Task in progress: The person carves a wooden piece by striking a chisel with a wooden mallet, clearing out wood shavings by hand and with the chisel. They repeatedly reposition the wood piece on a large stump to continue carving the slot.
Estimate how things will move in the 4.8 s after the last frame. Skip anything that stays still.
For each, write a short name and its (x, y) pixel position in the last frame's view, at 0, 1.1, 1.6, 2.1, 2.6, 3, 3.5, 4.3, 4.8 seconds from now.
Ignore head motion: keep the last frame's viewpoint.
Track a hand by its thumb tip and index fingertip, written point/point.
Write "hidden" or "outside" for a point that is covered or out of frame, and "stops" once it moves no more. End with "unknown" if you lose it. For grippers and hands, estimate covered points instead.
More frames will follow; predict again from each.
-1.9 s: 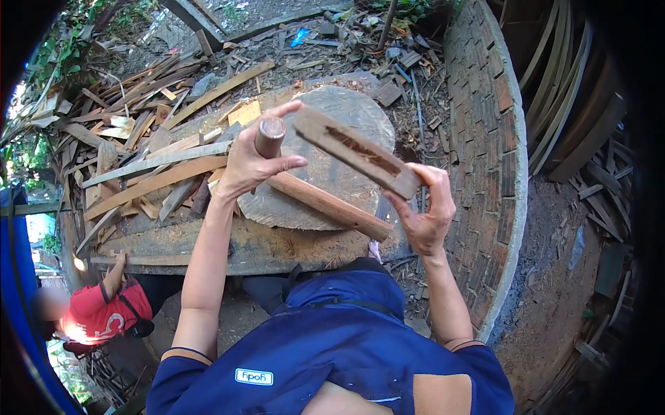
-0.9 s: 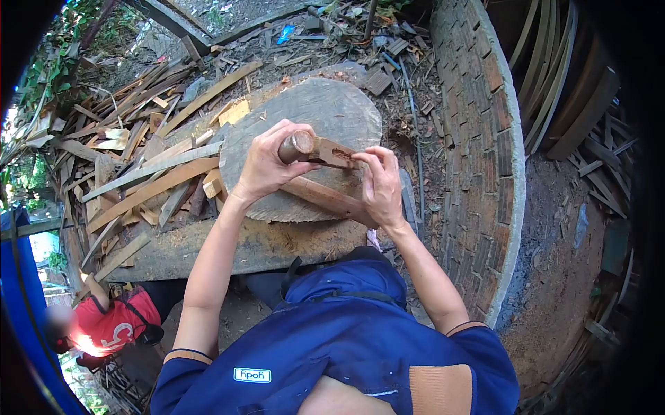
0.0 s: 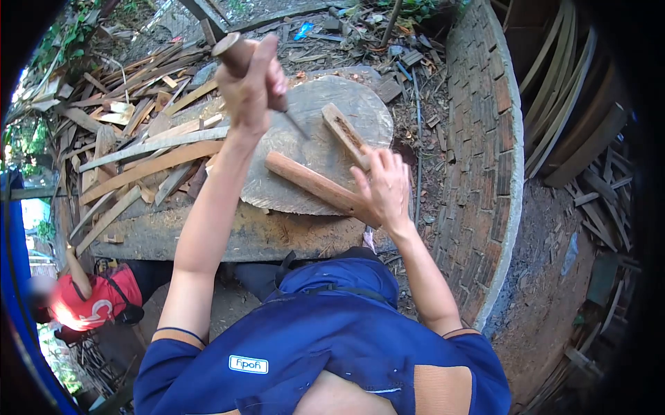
wood-handled chisel: (266, 91) (358, 79) (374, 77) (348, 70) (296, 90) (279, 105) (297, 98) (331, 100) (333, 107)
long wooden mallet stick: (322, 188) (399, 198) (416, 59) (431, 92) (363, 107) (360, 105) (360, 108) (340, 51) (379, 69)
slotted wooden block: (348, 136) (352, 146) (352, 146) (352, 146) (342, 139) (341, 138) (339, 136) (348, 153) (348, 153)
left hand: (274, 44)/(270, 58) (386, 60)/(376, 70) (397, 81)/(391, 74) (367, 52)/(360, 58) (289, 47)/(285, 57) (239, 81)/(242, 87) (296, 68)/(286, 76) (351, 92)/(343, 93) (354, 102)/(348, 97)
right hand: (354, 173)/(368, 152) (426, 237)/(413, 225) (456, 137)/(450, 80) (420, 158)/(441, 126) (370, 159)/(390, 138) (368, 159)/(388, 139) (369, 160)/(389, 140) (404, 135)/(426, 59) (423, 153)/(459, 79)

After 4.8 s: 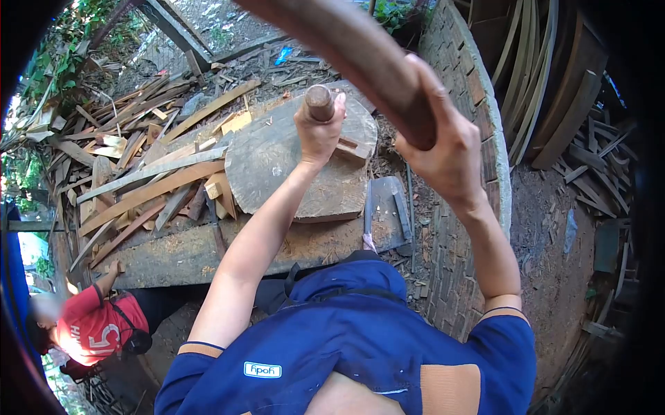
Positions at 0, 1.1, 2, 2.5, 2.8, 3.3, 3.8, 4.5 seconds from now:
wood-handled chisel: (321, 110) (288, 117) (294, 115) (297, 114) (298, 114) (279, 110) (271, 136) (278, 112)
long wooden mallet stick: (353, 47) (364, 144) (361, 125) (274, 109) (318, 56) (348, 117) (352, 107) (357, 120)
slotted wooden block: (344, 147) (344, 147) (344, 147) (344, 147) (344, 147) (344, 147) (337, 130) (329, 131)
left hand: (339, 103)/(334, 100) (296, 101)/(287, 105) (319, 103)/(310, 106) (323, 103)/(318, 101) (322, 102)/(317, 107) (300, 95)/(293, 99) (242, 120)/(251, 126) (275, 88)/(268, 95)
right hand: (401, 127)/(414, 56) (365, 173)/(375, 156) (362, 163)/(376, 138) (371, 139)/(362, 86) (369, 136)/(375, 78) (362, 162)/(374, 134) (364, 150)/(377, 133) (352, 164)/(371, 150)

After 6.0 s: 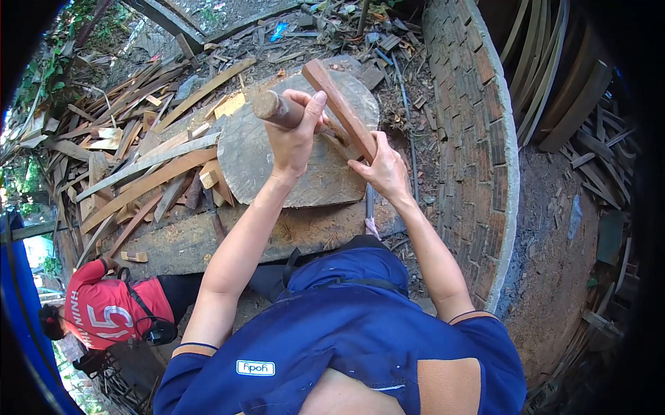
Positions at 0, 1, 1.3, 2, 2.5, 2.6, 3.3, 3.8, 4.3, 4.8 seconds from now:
wood-handled chisel: (291, 115) (327, 114) (329, 122) (270, 129) (272, 109) (278, 103) (305, 109) (302, 106) (263, 138) (260, 118)
long wooden mallet stick: (341, 111) (359, 61) (328, 120) (350, 108) (339, 109) (340, 110) (369, 42) (311, 87) (339, 105) (334, 106)
slotted wooden block: (336, 140) (346, 167) (346, 167) (331, 133) (328, 132) (328, 132) (341, 149) (341, 149) (325, 130) (322, 130)
left hand: (321, 97)/(312, 106) (363, 112)/(351, 117) (362, 112)/(356, 116) (287, 102)/(281, 112) (281, 80)/(275, 92) (300, 80)/(292, 91) (336, 95)/(327, 102) (330, 93)/(325, 97) (261, 110)/(263, 120) (251, 91)/(252, 105)
right hand: (352, 163)/(373, 136) (402, 142)/(412, 69) (392, 174)/(398, 103) (353, 163)/(373, 135) (352, 161)/(370, 139) (354, 161)/(371, 139) (386, 98)/(388, 67) (368, 147)/(370, 96) (352, 158)/(371, 133) (349, 155)/(367, 131)

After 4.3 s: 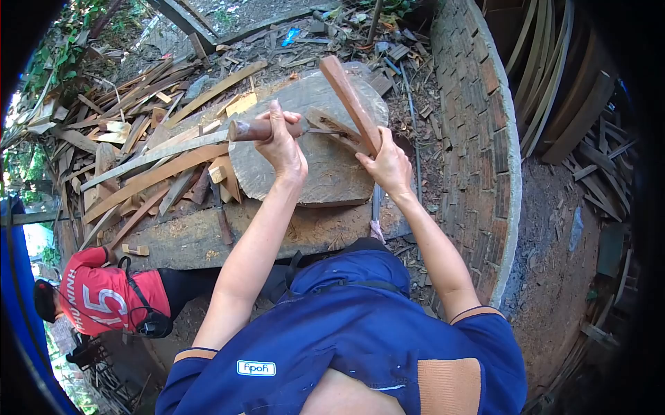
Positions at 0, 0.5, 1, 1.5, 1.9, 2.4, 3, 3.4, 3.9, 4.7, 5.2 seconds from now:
wood-handled chisel: (279, 130) (278, 109) (300, 101) (305, 102) (309, 110) (306, 106) (275, 113) (261, 117) (290, 96) (321, 94) (317, 98)
long wooden mallet stick: (351, 105) (346, 106) (346, 106) (347, 106) (376, 44) (325, 86) (352, 104) (349, 106) (348, 106) (321, 46) (363, 60)
slotted wooden block: (337, 129) (334, 128) (336, 131) (338, 132) (346, 144) (346, 144) (338, 127) (337, 128) (335, 128) (349, 142) (349, 142)
left hand: (278, 102)/(280, 113) (271, 83)/(271, 96) (326, 83)/(317, 91) (336, 91)/(325, 97) (339, 96)/(330, 102) (336, 92)/(329, 98) (271, 88)/(270, 97) (234, 97)/(239, 107) (307, 75)/(300, 84) (350, 86)/(341, 95) (345, 87)/(336, 94)
right hand: (361, 156)/(380, 133) (359, 153)/(376, 131) (358, 153)/(377, 132) (359, 153)/(377, 132) (383, 95)/(392, 43) (376, 142)/(375, 91) (361, 154)/(380, 133) (362, 154)/(379, 132) (362, 154)/(379, 134) (386, 118)/(387, 70) (374, 133)/(388, 99)

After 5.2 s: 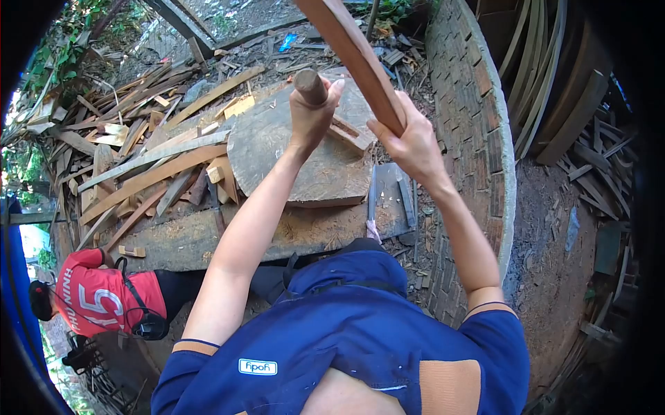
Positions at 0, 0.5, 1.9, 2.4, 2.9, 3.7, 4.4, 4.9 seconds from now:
wood-handled chisel: (314, 94) (286, 101) (336, 81) (320, 73) (277, 98) (293, 78) (327, 84) (311, 93)
long wooden mallet stick: (357, 57) (344, 102) (355, 106) (344, 32) (352, 97) (344, 103) (333, 61) (353, 76)
slotted wooden block: (344, 133) (335, 122) (346, 132) (354, 119) (337, 123) (332, 123) (346, 125) (346, 125)
left hand: (341, 84)/(333, 91) (297, 75)/(293, 85) (363, 75)/(353, 78) (346, 67)/(341, 77) (274, 72)/(271, 82) (315, 63)/(308, 70) (351, 79)/(346, 83) (337, 80)/(328, 87)
right hand: (369, 125)/(382, 94) (359, 149)/(377, 131) (363, 140)/(374, 131) (391, 85)/(391, 53) (361, 145)/(378, 122) (360, 147)/(375, 129) (389, 109)/(387, 66) (362, 130)/(378, 108)

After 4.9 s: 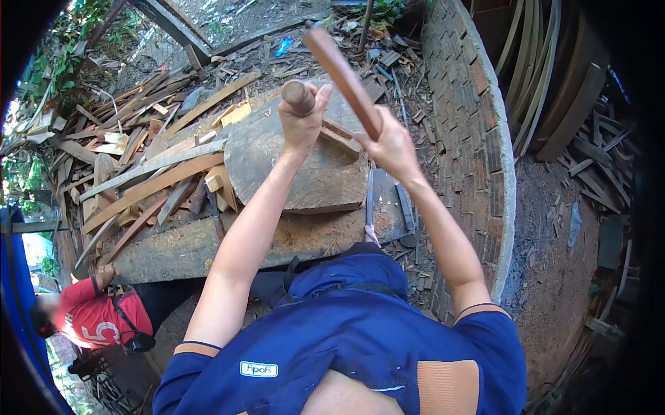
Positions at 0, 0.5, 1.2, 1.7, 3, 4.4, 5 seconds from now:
wood-handled chisel: (302, 104) (263, 116) (290, 85) (290, 86) (275, 92) (282, 85) (302, 76)
long wooden mallet stick: (345, 83) (336, 103) (337, 108) (336, 106) (344, 92) (333, 109) (345, 101)
slotted wooden block: (337, 135) (331, 125) (331, 126) (330, 124) (330, 128) (328, 124) (331, 128)
left hand: (328, 89)/(319, 96) (240, 91)/(247, 102) (316, 70)/(309, 78) (318, 72)/(311, 80) (296, 72)/(290, 80) (305, 68)/(299, 76) (329, 65)/(321, 73)
right hand: (356, 138)/(372, 114) (352, 148)/(369, 128) (353, 150)/(367, 130) (352, 150)/(367, 130) (355, 143)/(372, 123) (351, 149)/(366, 131) (357, 135)/(365, 128)

